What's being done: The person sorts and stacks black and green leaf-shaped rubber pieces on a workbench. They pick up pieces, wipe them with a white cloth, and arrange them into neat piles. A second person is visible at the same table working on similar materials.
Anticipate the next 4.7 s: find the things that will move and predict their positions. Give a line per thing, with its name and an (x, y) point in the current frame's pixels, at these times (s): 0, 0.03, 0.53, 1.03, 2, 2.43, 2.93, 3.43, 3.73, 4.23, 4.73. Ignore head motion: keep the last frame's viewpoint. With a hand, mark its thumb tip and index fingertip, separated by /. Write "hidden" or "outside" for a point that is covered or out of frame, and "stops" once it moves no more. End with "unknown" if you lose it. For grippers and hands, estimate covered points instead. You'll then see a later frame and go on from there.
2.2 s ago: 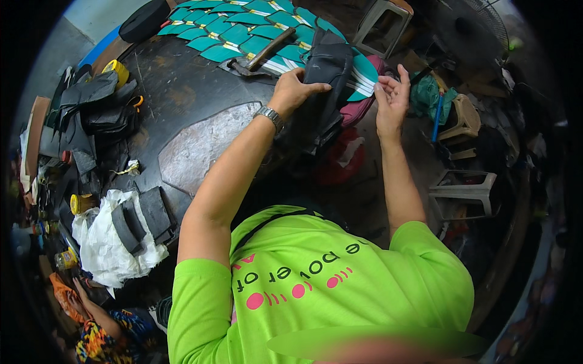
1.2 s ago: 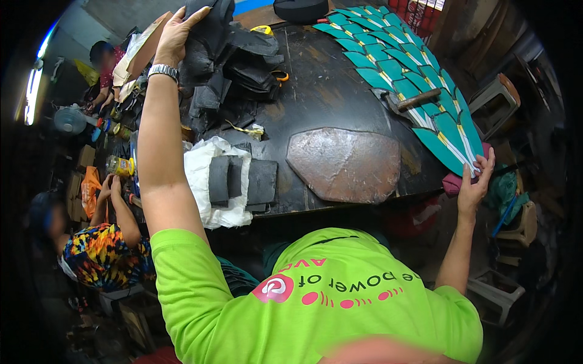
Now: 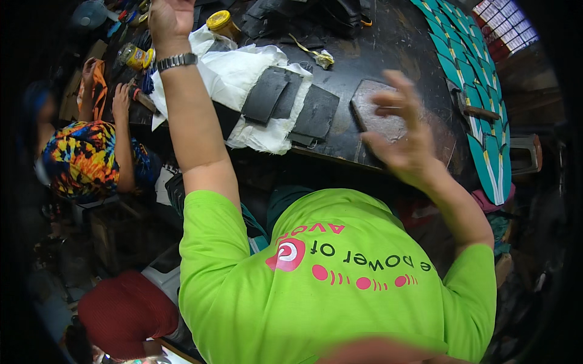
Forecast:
wooden-handled hammer: (475, 112) (475, 112) (475, 112) (475, 112) (475, 112) (475, 112) (475, 112) (475, 112) (475, 112) (469, 112) (437, 70)
small black rectangular piece: (226, 118) (226, 118) (204, 112) (208, 111) hidden hidden hidden hidden hidden hidden hidden
dark gray rectangular piece: (265, 96) (265, 96) (265, 96) (265, 96) (298, 78) (292, 72) (276, 90) (283, 73) (297, 83) stops
white cloth: (223, 73) (223, 73) (223, 73) (223, 73) (243, 75) (239, 77) (227, 78) (236, 78) (234, 85) stops
left hand: outside outside (102, 99)/(107, 88) (206, 116)/(194, 105) (252, 84)/(255, 71) (243, 114)/(253, 90) (245, 93)/(247, 86) (283, 118)/(269, 100) (283, 122)/(277, 90) (290, 122)/(280, 90) (294, 118)/(282, 94)
right hand: (371, 140)/(390, 83) (341, 146)/(353, 83) (222, 125)/(193, 99) (217, 134)/(207, 77) (307, 79)/(332, 44) (294, 65)/(316, 41) (283, 62)/(305, 47) (278, 87)/(285, 39) (388, 69)/(397, 33) (485, 116)/(478, 93) (439, 86)/(435, 61)

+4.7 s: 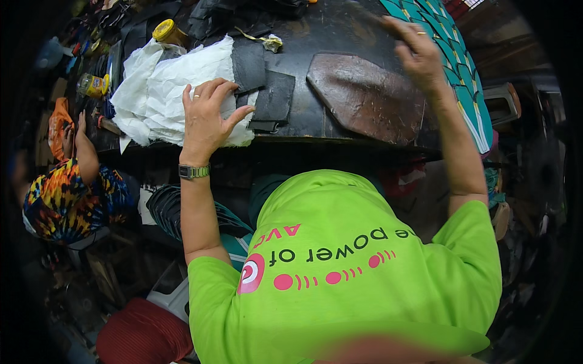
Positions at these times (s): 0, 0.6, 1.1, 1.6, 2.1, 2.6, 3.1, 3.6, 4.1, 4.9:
wooden-handled hammer: (390, 25) (282, 60) (324, 57) stops
green and black leaf-shaped piece: (475, 123) (475, 123) (467, 118) (439, 111) (392, 104) (383, 97) (412, 95) (399, 96) (394, 94) (383, 59)
left hand: (250, 108)/(234, 87) (225, 95)/(217, 77) (326, 122)/(330, 113) (390, 121)/(395, 103) (359, 101)/(363, 91) (358, 98)/(363, 88) (363, 101)/(357, 70) (345, 87)/(335, 61) (338, 87)/(334, 65) (331, 46)/(324, 12)
right hand: (397, 44)/(386, 19) (297, 62)/(286, 34) (452, 134)/(458, 101) (466, 117)/(467, 97) (549, 206)/(560, 155) (488, 96)/(478, 56) (442, 99)/(427, 84) (445, 96)/(415, 81) (442, 103)/(451, 79) (480, 93)/(484, 75)

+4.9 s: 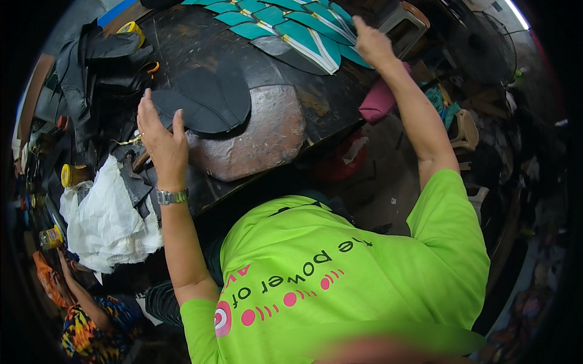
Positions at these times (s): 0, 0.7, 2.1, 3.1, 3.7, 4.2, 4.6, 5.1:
green and black leaf-shaped piece: (208, 102) (211, 140) (130, 177) (175, 121) stops
green and black leaf-shaped piece: (351, 44) (244, 106) (139, 160) hidden hidden hidden hidden hidden
green and black leaf-shaped piece: hidden (339, 32) (212, 97) hidden hidden hidden hidden hidden
green and black leaf-shaped piece: hidden hidden hidden (335, 31) (329, 30) (285, 25) (240, 99) (235, 107)
left hand: (177, 111)/(150, 90) (224, 138)/(225, 125) (104, 196)/(111, 180) (161, 126)/(136, 111) (201, 143)/(192, 125) (233, 134)/(224, 106) (229, 137)/(220, 112) (232, 143)/(216, 114)
right hand: (363, 36)/(357, 15) (313, 25)/(321, 7) (270, 27)/(267, 16) (328, 26)/(312, 5) (323, 34)/(311, 14) (335, 17)/outside (303, 75)/(287, 55) (308, 72)/(291, 59)

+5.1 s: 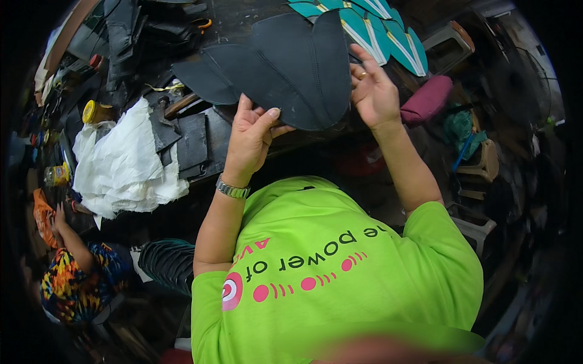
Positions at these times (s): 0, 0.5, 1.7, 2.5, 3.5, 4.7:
green and black leaf-shaped piece: (290, 75) (331, 63) (278, 65) stops
green and black leaf-shaped piece: hidden hidden outside outside outside (341, 47)
left hand: (279, 108)/(266, 78) (200, 92)/(168, 85) (154, 137)/(137, 123) (288, 122)/(290, 107) (288, 120)/(286, 110) (293, 137)/(293, 125)
right hand: (364, 61)/(348, 46) (364, 65)/(360, 49) (363, 6)/outside (310, 22)/(303, 11) outside (383, 42)/(379, 36)

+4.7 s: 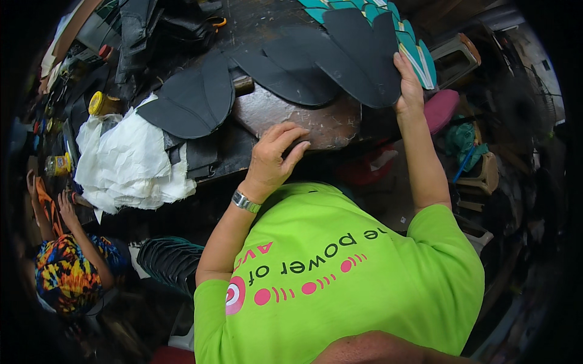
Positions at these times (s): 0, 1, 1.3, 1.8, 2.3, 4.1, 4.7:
green and black leaf-shaped piece: (355, 56) (291, 7) outside (263, 9) (269, 8) stops
green and black leaf-shaped piece: hidden hidden (377, 42) (377, 42) (377, 42) (327, 82) (272, 69)
left hand: (304, 144)/(305, 131) (303, 133)/(293, 102) (302, 132)/(291, 101) (301, 132)/(290, 103) (300, 131)/(295, 102) (307, 115)/(305, 95) (236, 117)/(192, 79)
right hand: (396, 54)/(392, 47) outside outside (282, 8)/outside (313, 10)/outside (375, 96)/(381, 75) (340, 105)/(349, 50)

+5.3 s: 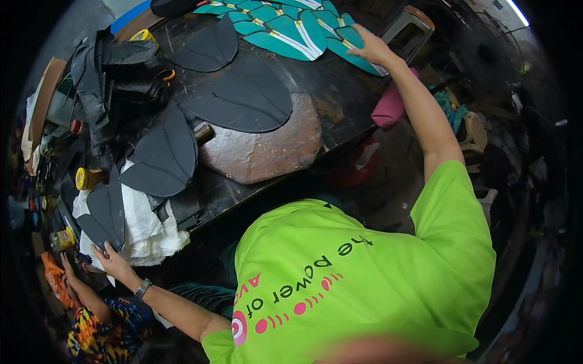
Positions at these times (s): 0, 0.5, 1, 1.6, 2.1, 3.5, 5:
green and black leaf-shaped piece: (164, 157) (164, 157) (164, 157) (164, 157) (164, 157) (164, 157) (180, 73)
green and black leaf-shaped piece: (358, 50) (339, 35) (264, 102) (251, 123) (203, 144) (97, 207) (105, 210)
left hand: (105, 243)/(95, 244) (125, 220)/(114, 210) (258, 169)/(227, 139) (247, 169)/(213, 146) (197, 196)/(162, 170) (119, 249)/(95, 239) (128, 233)/(110, 233)
right hand: (347, 51)/(352, 24) (365, 43)/(353, 36) (310, 69)/(296, 59) (299, 87)/(274, 76) (294, 88)/(284, 78) (202, 156)/(200, 118) (206, 80)/(202, 57)

